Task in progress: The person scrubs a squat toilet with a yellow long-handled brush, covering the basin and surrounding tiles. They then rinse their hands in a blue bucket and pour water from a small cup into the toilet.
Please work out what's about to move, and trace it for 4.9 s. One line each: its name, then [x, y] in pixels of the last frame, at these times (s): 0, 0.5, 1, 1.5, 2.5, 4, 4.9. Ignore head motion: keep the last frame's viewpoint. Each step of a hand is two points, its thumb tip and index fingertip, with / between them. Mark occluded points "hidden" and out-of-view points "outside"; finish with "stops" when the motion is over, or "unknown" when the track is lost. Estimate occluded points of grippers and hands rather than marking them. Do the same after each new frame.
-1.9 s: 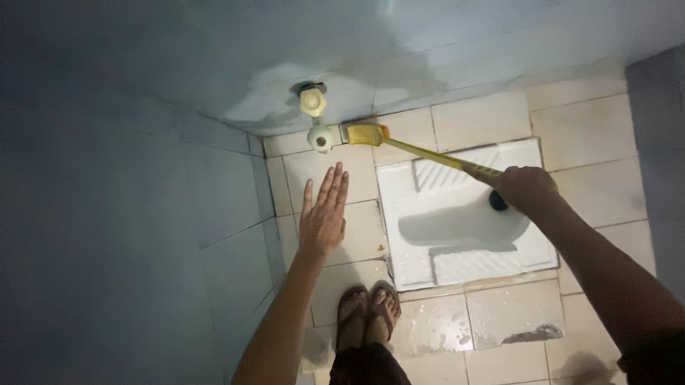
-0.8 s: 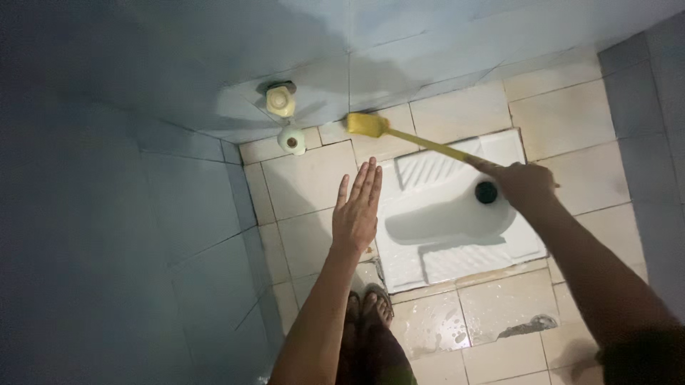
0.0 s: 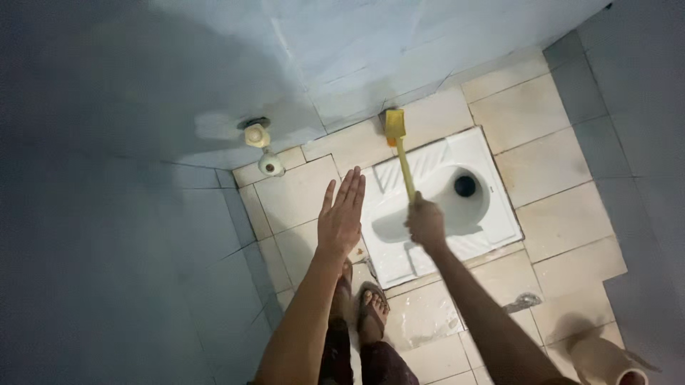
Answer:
yellow long-handled toilet brush: [407, 174] [427, 192] [419, 206] [465, 243] [430, 203] [411, 213] [446, 175]
left hand: [349, 213]/[361, 176] [353, 218]/[374, 182] [355, 210]/[382, 180] [364, 213]/[386, 182] [365, 210]/[387, 182] [353, 211]/[372, 178] [372, 196]/[398, 169]
right hand: [415, 200]/[409, 208] [457, 239]/[452, 216] [437, 244]/[433, 224] [474, 261]/[476, 257] [432, 240]/[439, 230] [422, 254]/[424, 234] [441, 213]/[450, 197]

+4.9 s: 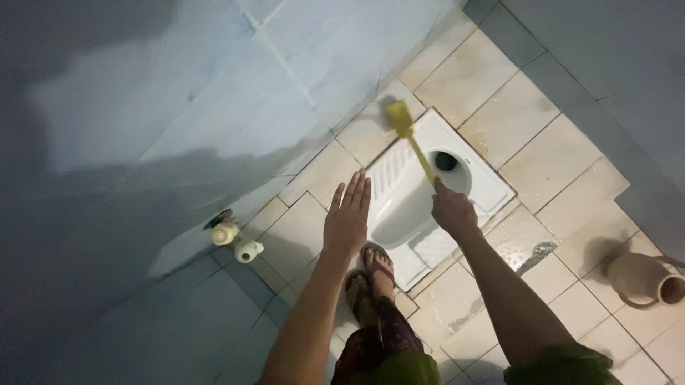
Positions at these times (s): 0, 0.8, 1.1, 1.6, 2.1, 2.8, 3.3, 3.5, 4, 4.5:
yellow long-handled toilet brush: [423, 160] [445, 173] [447, 165] [477, 180] [477, 167] [471, 168] [471, 179] [456, 187] [438, 190] [428, 189]
left hand: [355, 213]/[366, 179] [372, 193]/[382, 160] [385, 194]/[397, 161] [381, 188]/[392, 155] [387, 191]/[398, 161] [393, 202]/[406, 170] [384, 213]/[397, 177] [397, 219]/[403, 182] [400, 235]/[401, 199] [398, 249]/[398, 211]
right hand: [433, 198]/[437, 178] [463, 213]/[465, 194] [465, 208]/[465, 188] [497, 223]/[497, 201] [499, 211]/[493, 187] [495, 203]/[492, 183] [498, 207]/[492, 191] [482, 218]/[478, 208] [461, 224]/[456, 203] [448, 219]/[443, 198]

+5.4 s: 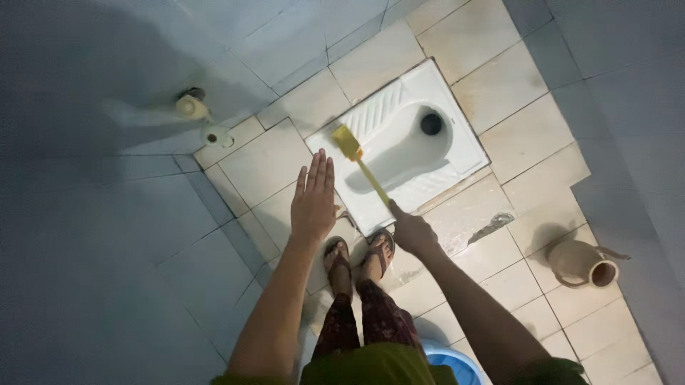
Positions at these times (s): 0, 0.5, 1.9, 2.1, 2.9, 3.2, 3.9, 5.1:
yellow long-handled toilet brush: [376, 184] [384, 171] [435, 159] [454, 154] [454, 136] [421, 144] [405, 174] [401, 203]
left hand: [328, 198]/[328, 158] [336, 198]/[332, 163] [352, 192]/[358, 152] [357, 192]/[363, 152] [370, 186]/[378, 148] [370, 188]/[379, 149] [359, 207]/[363, 167] [335, 223]/[334, 187]
right hand: [397, 227]/[391, 199] [416, 211]/[405, 186] [484, 197]/[463, 173] [496, 193]/[477, 167] [483, 176]/[469, 146] [456, 184]/[444, 158] [434, 216]/[427, 189] [411, 242]/[419, 221]

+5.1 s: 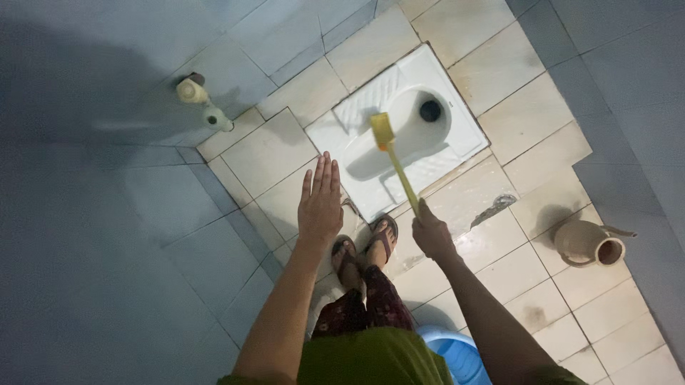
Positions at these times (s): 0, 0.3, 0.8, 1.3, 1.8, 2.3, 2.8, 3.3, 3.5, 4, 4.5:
yellow long-handled toilet brush: [402, 178] [373, 178] [368, 160] [365, 178] [379, 205] [403, 242] [434, 254] [427, 276] [445, 286] [472, 328] [517, 339]
left hand: [336, 197]/[333, 159] [329, 210]/[326, 169] [326, 209]/[318, 168] [330, 212]/[321, 170] [352, 212]/[328, 186] [357, 250]/[342, 209] [352, 284]/[348, 240] [372, 350]/[364, 308] [389, 367]/[389, 331] outside/[438, 359] outside
right hand: [414, 218]/[422, 196] [394, 214]/[393, 196] [383, 188]/[385, 175] [399, 204]/[387, 181] [413, 239]/[400, 213] [440, 283]/[425, 252] [460, 289]/[450, 262] [438, 306]/[442, 309] [446, 305]/[452, 314] [476, 354]/[478, 364] [521, 369]/[516, 360]

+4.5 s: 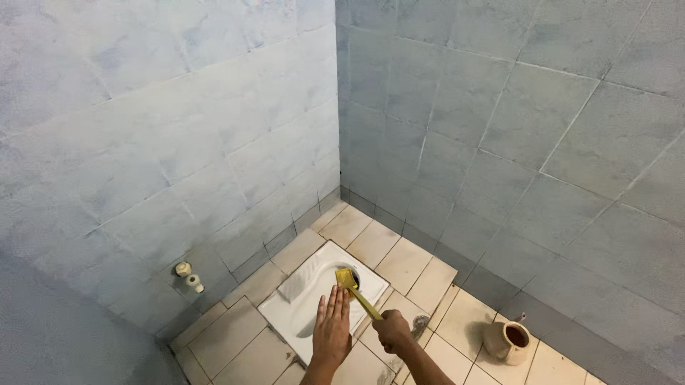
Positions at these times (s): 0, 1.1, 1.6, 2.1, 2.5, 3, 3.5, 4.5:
yellow long-handled toilet brush: [367, 306] [371, 291] [361, 312] [345, 311] [362, 307] [361, 300] [376, 298] [363, 291]
left hand: [344, 325]/[343, 287] [345, 318]/[333, 290] [341, 333]/[319, 309] [343, 330]/[321, 304] [345, 329]/[324, 303] [350, 325]/[330, 300] [355, 325]/[335, 301] [357, 319]/[338, 295]
right hand: [375, 321]/[377, 325] [385, 299]/[387, 294] [377, 323]/[373, 319] [366, 326]/[359, 319] [386, 317]/[377, 311] [381, 304]/[375, 304] [397, 304]/[390, 304] [383, 302]/[371, 292]

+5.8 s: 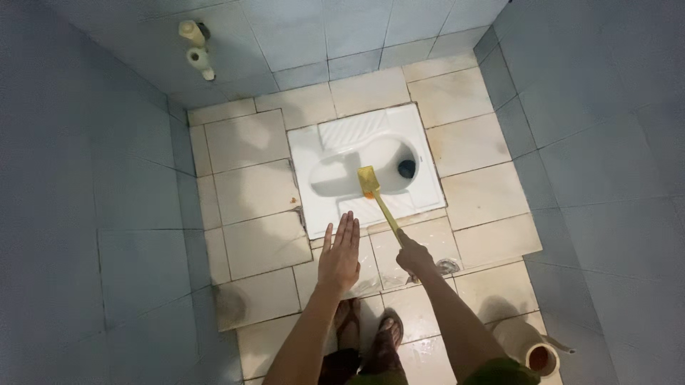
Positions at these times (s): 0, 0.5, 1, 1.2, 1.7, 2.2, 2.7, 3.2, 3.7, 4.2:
yellow long-handled toilet brush: [390, 219] [425, 244] [434, 253] [437, 241] [431, 227] [453, 254] [454, 251] [438, 231] [428, 259] [414, 260]
left hand: [355, 259]/[355, 219] [370, 264]/[372, 223] [391, 262]/[392, 222] [393, 264]/[391, 223] [394, 258]/[395, 222] [410, 267]/[407, 225] [407, 272]/[404, 231] [399, 271]/[401, 235] [391, 285]/[392, 247] [389, 297]/[386, 258]
right hand: [404, 254]/[402, 229] [442, 285]/[438, 257] [452, 290]/[446, 262] [456, 273]/[448, 247] [448, 259]/[443, 234] [474, 293]/[468, 261] [474, 292]/[470, 265] [451, 266]/[448, 238] [438, 302]/[438, 271] [427, 299]/[426, 269]

